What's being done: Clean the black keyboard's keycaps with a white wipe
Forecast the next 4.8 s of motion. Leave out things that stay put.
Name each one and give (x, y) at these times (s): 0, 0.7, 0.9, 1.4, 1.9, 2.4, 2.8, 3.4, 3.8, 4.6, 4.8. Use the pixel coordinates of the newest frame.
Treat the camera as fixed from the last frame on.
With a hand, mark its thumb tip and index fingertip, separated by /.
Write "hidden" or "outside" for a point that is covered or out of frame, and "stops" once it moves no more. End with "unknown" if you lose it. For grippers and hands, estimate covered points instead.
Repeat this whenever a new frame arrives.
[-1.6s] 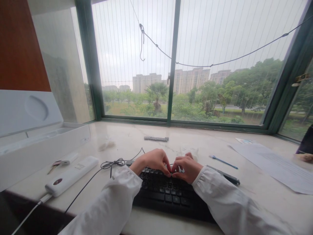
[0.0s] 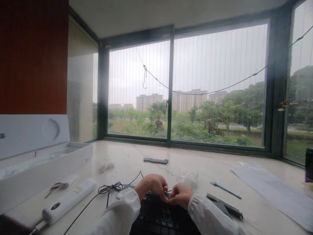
white wipe: (188, 179) (188, 179) (188, 179) (188, 179) (188, 179) (188, 179) (188, 179) (189, 182) (185, 181) (177, 180) (177, 185)
black keycap: hidden hidden hidden hidden hidden hidden hidden (169, 156) (181, 173) (177, 173) (177, 172)
left hand: (168, 210)/(162, 191) (168, 208)/(163, 194) (167, 193)/(162, 183) (161, 162)/(160, 160) (163, 156)/(163, 156) (167, 161)/(164, 159) (167, 161)/(165, 159) (170, 154)/(167, 154) (181, 171)/(180, 172) (177, 174)/(179, 173) (175, 172)/(176, 172)
right hand: (172, 204)/(172, 202) (173, 195)/(174, 194) (193, 176)/(191, 176) (190, 184)/(190, 183) (190, 182)/(190, 182) (191, 183)/(190, 182) (189, 183)/(189, 181) (191, 178)/(190, 179) (187, 170)/(183, 172) (176, 175)/(175, 175) (175, 173)/(176, 179)

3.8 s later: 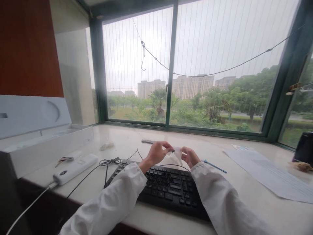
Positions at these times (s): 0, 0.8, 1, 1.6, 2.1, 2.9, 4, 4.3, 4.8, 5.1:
white wipe: (176, 157) (168, 155) (168, 160) (170, 162) (169, 163) (182, 154) hidden hidden hidden hidden
black keycap: (173, 150) (170, 150) (169, 150) (170, 153) (170, 153) (168, 151) (165, 170) (165, 173) stops
left hand: (173, 149)/(172, 149) (169, 151)/(171, 150) (168, 150)/(169, 150) (170, 155)/(170, 151) (171, 156)/(169, 151) (167, 154)/(168, 151) (163, 172)/(165, 170) (163, 173)/(164, 171) stops
right hand: (179, 149)/(176, 150) (168, 152)/(168, 152) (168, 151)/(169, 156) (169, 150)/(168, 151) (168, 150)/(168, 151) (188, 147)/(188, 146) (165, 171)/(165, 169) stops

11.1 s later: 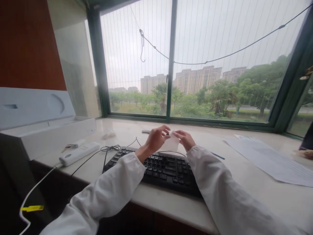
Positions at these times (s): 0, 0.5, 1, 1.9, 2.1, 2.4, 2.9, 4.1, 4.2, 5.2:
white wipe: (173, 140) (168, 144) (172, 143) (174, 143) (171, 143) (167, 142) (170, 145) (175, 149) (176, 149) (182, 143)
black keycap: (169, 133) (169, 132) (168, 135) (169, 135) (168, 134) (168, 132) (170, 136) (169, 139) stops
left hand: (171, 138)/(171, 132) (169, 136)/(170, 131) (171, 138)/(169, 134) (170, 134)/(168, 134) (170, 134)/(168, 133) (168, 132)/(169, 132) (168, 137)/(172, 135) (169, 141)/(171, 140) (170, 142)/(171, 141) (168, 140)/(170, 137)
right hand: (173, 133)/(172, 134) (169, 134)/(168, 133) (169, 137)/(172, 133) (170, 136)/(171, 131) (170, 134)/(169, 131) (169, 134)/(168, 131) (168, 137)/(170, 134) stops

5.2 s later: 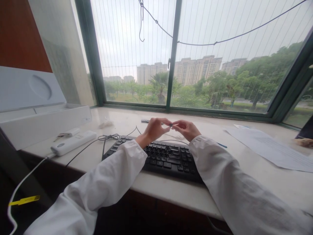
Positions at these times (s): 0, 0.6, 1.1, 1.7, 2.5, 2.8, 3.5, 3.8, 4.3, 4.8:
black keycap: (171, 125) (170, 134) (169, 137) (167, 145) (168, 147) (168, 147) (168, 147) (168, 147) hidden hidden
left hand: (171, 127)/(173, 125) (170, 138)/(170, 135) (170, 139)/(168, 138) (168, 146)/(165, 146) (168, 149)/(168, 145) (167, 148)/(168, 146) (167, 148)/(167, 146) (167, 149)/(168, 146) (169, 147)/(166, 146) (169, 148)/(161, 137)
right hand: (171, 126)/(171, 125) (170, 136)/(171, 134) (169, 138)/(170, 139) (167, 147)/(171, 147) (168, 146)/(170, 146) (168, 146)/(171, 146) (168, 146)/(170, 146) (168, 146)/(170, 146) (168, 148)/(168, 145) (169, 149)/(174, 141)

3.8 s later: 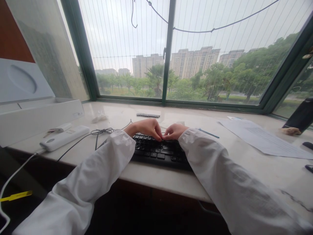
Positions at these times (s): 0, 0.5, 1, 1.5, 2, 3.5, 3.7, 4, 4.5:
left hand: (161, 141)/(162, 139) (163, 139)/(160, 138) (163, 141)/(156, 130) (163, 140)/(156, 130) (163, 140)/(156, 130) (163, 143)/(156, 129) (163, 143)/(156, 130) (163, 140)/(153, 128) (149, 126)/(147, 125)
right hand: (162, 139)/(165, 139) (163, 140)/(163, 138) (164, 141)/(169, 134) stops

